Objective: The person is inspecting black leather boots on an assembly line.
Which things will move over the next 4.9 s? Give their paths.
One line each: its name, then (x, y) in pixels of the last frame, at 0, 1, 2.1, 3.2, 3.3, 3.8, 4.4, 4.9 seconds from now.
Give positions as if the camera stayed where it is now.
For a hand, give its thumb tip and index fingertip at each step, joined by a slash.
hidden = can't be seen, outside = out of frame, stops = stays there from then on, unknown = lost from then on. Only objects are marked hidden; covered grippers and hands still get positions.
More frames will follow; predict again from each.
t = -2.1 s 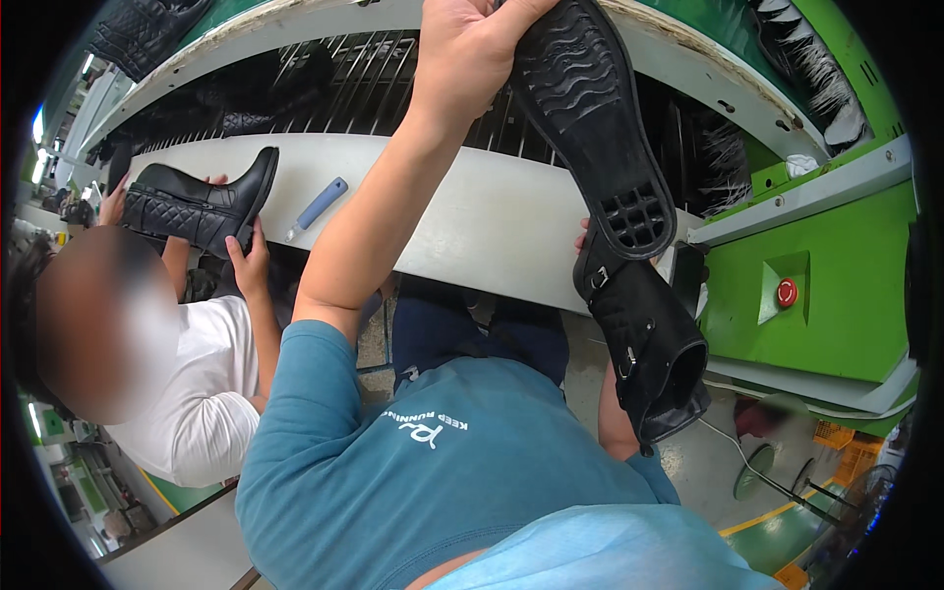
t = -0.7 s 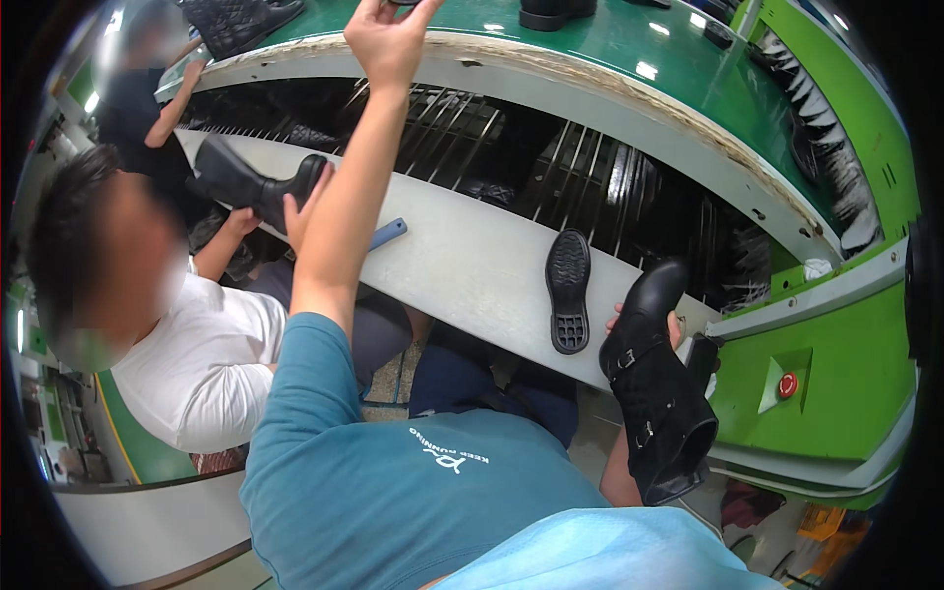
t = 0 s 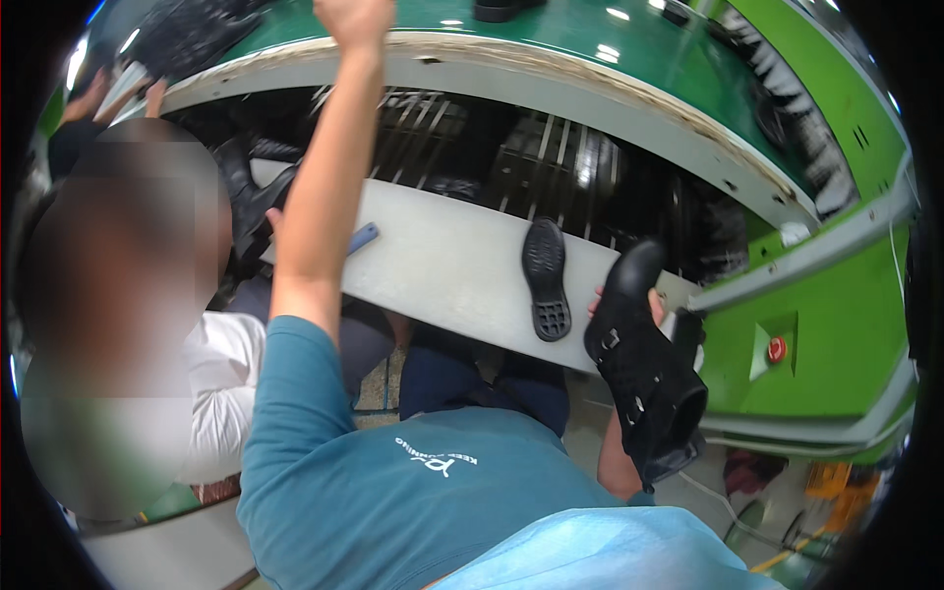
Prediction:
black leather buckle boot: (643, 361) (618, 372) (618, 368) (592, 397) (591, 398) (599, 391) stops
left hand: outside (774, 143)/(752, 100) (798, 114)/(783, 38) (640, 329)/(640, 258) (638, 330)/(635, 261) (638, 321)/(633, 276) (626, 292)/(628, 256) (607, 252)/(632, 266)
right hand: (656, 287)/(600, 290) (651, 293)/(597, 289) (645, 294)/(593, 294) (611, 349)/(600, 300) (610, 350)/(600, 299) (618, 349)/(596, 298) (622, 333)/(591, 291) (630, 337)/(581, 307)

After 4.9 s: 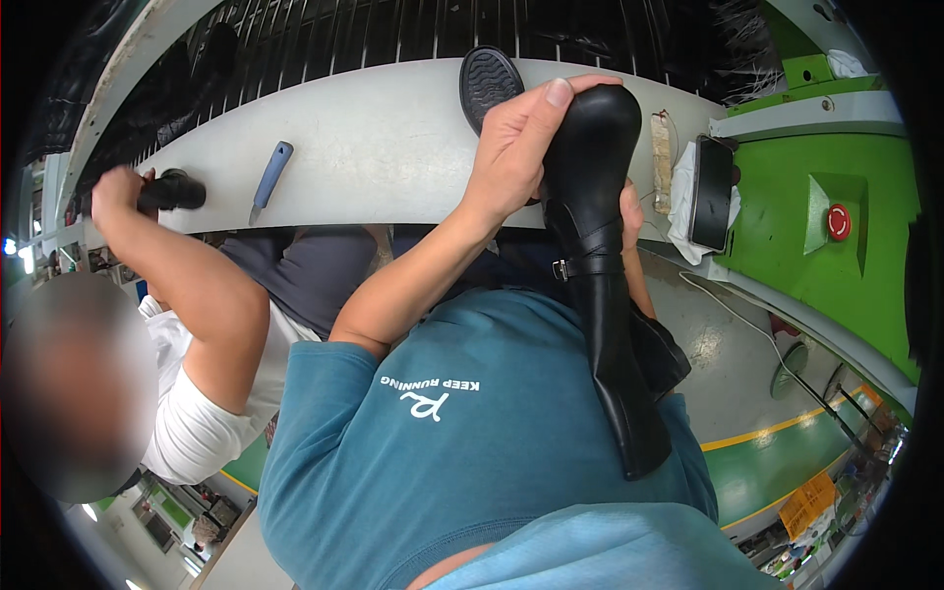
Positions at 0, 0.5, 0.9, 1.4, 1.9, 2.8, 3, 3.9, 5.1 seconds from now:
black leather buckle boot: (602, 273) (596, 275) (610, 261) (606, 275) (568, 313) (565, 313) (563, 312) (560, 319) (558, 322)
black rubber sole: (490, 91) (490, 91) (505, 125) (503, 142) (498, 102) (498, 102) (495, 101) (497, 108) (512, 104)
left hand: (557, 76)/(610, 89) (594, 60)/(602, 86) (494, 77)/(471, 45) (519, 60)/(517, 24) (554, 145)/(540, 65) (556, 149)/(537, 73) (556, 150)/(538, 74) (557, 166)/(534, 85) (565, 181)/(555, 101)
right hand: (633, 189)/(558, 149) (621, 194)/(552, 152) (636, 152)/(555, 142) (631, 167)/(561, 146) (596, 216)/(542, 174) (592, 218)/(538, 176) (592, 217)/(537, 175) (592, 226)/(535, 179) (588, 229)/(537, 173)

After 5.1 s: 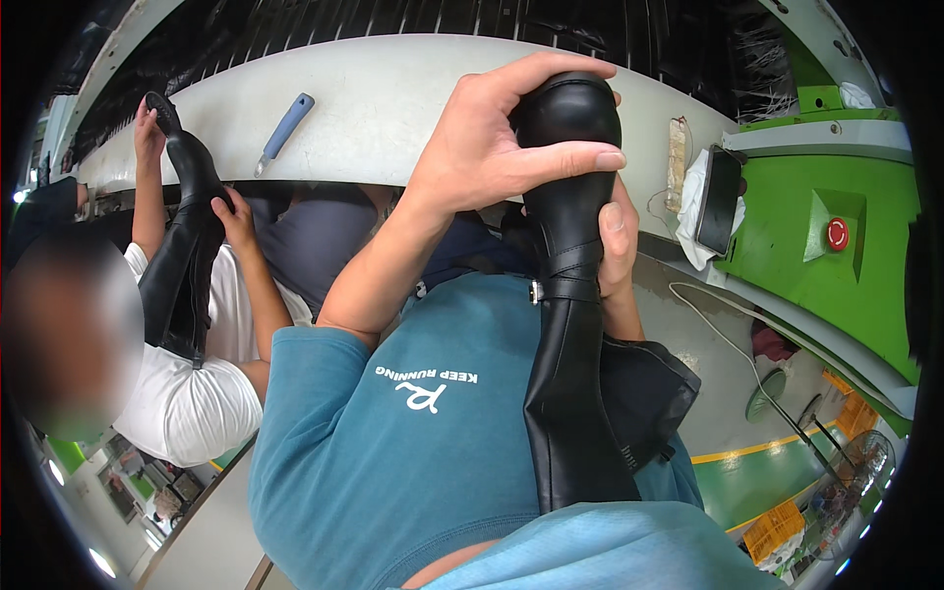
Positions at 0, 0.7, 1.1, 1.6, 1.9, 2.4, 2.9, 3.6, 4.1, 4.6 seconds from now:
black leather buckle boot: (578, 295) (569, 290) (593, 291) (601, 296) (601, 297) (635, 280) (604, 166) (573, 174) (592, 177) (599, 171)
black rubber sole: (561, 78) (531, 79) (552, 111) (590, 147) (581, 152) (570, 140) (529, 259) (469, 243) (470, 219) (483, 221)
left hand: (605, 153)/(605, 80) (576, 150)/(563, 72) (524, 163)/(506, 75) (537, 211)/(546, 133) (529, 212)/(538, 140) (534, 179)/(530, 127) (488, 257)/(496, 181) (375, 108)/(437, 133) (384, 118)/(434, 102) (394, 117)/(429, 93)
right hand: (617, 205)/(565, 153) (582, 228)/(584, 198) (595, 213)/(619, 176) (640, 227)/(648, 199) (631, 233)/(642, 192) (624, 215)/(626, 159) (649, 200)/(619, 200) (584, 241)/(584, 200) (592, 234)/(595, 197) (594, 225)/(598, 192)

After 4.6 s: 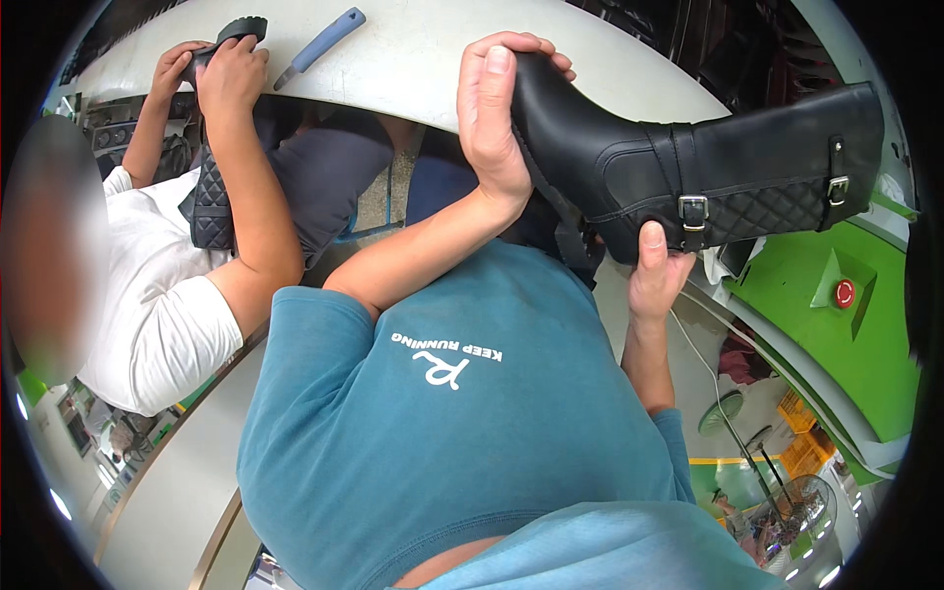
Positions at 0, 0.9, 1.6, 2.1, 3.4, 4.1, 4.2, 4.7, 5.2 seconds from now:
black leather buckle boot: (679, 177) (595, 38) (586, 42) (582, 44) (590, 107) (583, 104) (582, 102) (580, 100) (594, 93)
black rubber sole: (549, 192) (737, 117) (717, 106) (719, 107) (629, 182) (602, 183) (602, 181) (596, 179) (590, 169)
left hand: (494, 56)/(535, 43) (668, 96)/(680, 17) (650, 107)/(678, 19) (653, 112)/(677, 20) (535, 174)/(561, 113) (542, 192)/(554, 162) (543, 194)/(555, 164) (543, 191)/(551, 163) (543, 172)/(540, 148)
right hand: (647, 223)/(653, 191) (794, 121)/(767, 74) (753, 97)/(705, 54) (757, 104)/(704, 52) (538, 177)/(569, 146) (611, 198)/(626, 194) (614, 196)/(628, 196) (605, 196)/(634, 149) (599, 188)/(633, 173)

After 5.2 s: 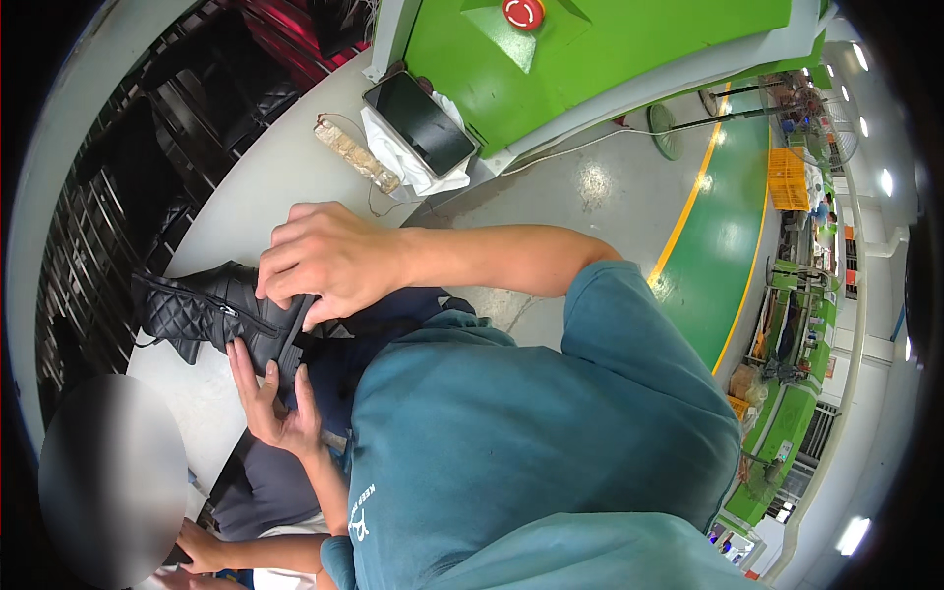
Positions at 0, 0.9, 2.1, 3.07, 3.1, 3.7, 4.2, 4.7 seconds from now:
black leather buckle boot: (229, 310) (245, 307) (236, 351) (236, 356) (236, 355) (225, 339) (216, 326) (193, 436)
black rubber sole: (297, 327) (308, 319) (272, 383) (270, 381) (269, 381) (277, 375) (288, 376) (228, 378)
left hand: (296, 363)/(273, 364) (308, 354)/(268, 349) (278, 377)/(232, 392) (273, 375)/(238, 385) (274, 376)/(238, 386) (280, 375)/(245, 388) (290, 405)/(239, 409) (284, 384)/(208, 399)
right hand: (313, 326)/(299, 300) (332, 290)/(315, 264) (292, 356)/(265, 365) (277, 362)/(243, 341) (276, 363)/(244, 340) (268, 339)/(231, 293) (231, 300)/(223, 280) (242, 382)/(193, 325)

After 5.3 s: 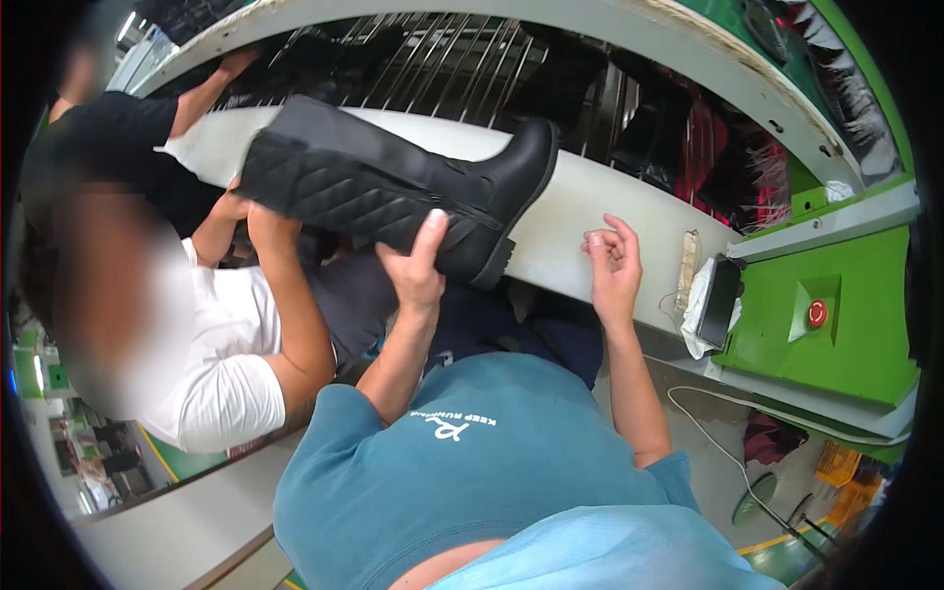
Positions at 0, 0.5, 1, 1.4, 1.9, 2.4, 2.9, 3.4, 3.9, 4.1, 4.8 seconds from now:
black leather buckle boot: (649, 133) (649, 133) (649, 133) (649, 133) (653, 141) (643, 180) (628, 241) (632, 247) (617, 249) (606, 245) (579, 242)
right hand: (595, 238)/(606, 217) (579, 242)/(593, 220) (585, 240)/(591, 226) (648, 176)/(657, 137) (671, 144)/(675, 135) (700, 156)/(708, 167) (635, 249)/(638, 265) (668, 236)/(651, 254) (625, 260)/(619, 267) (612, 261)/(609, 269) (616, 232)/(616, 222)

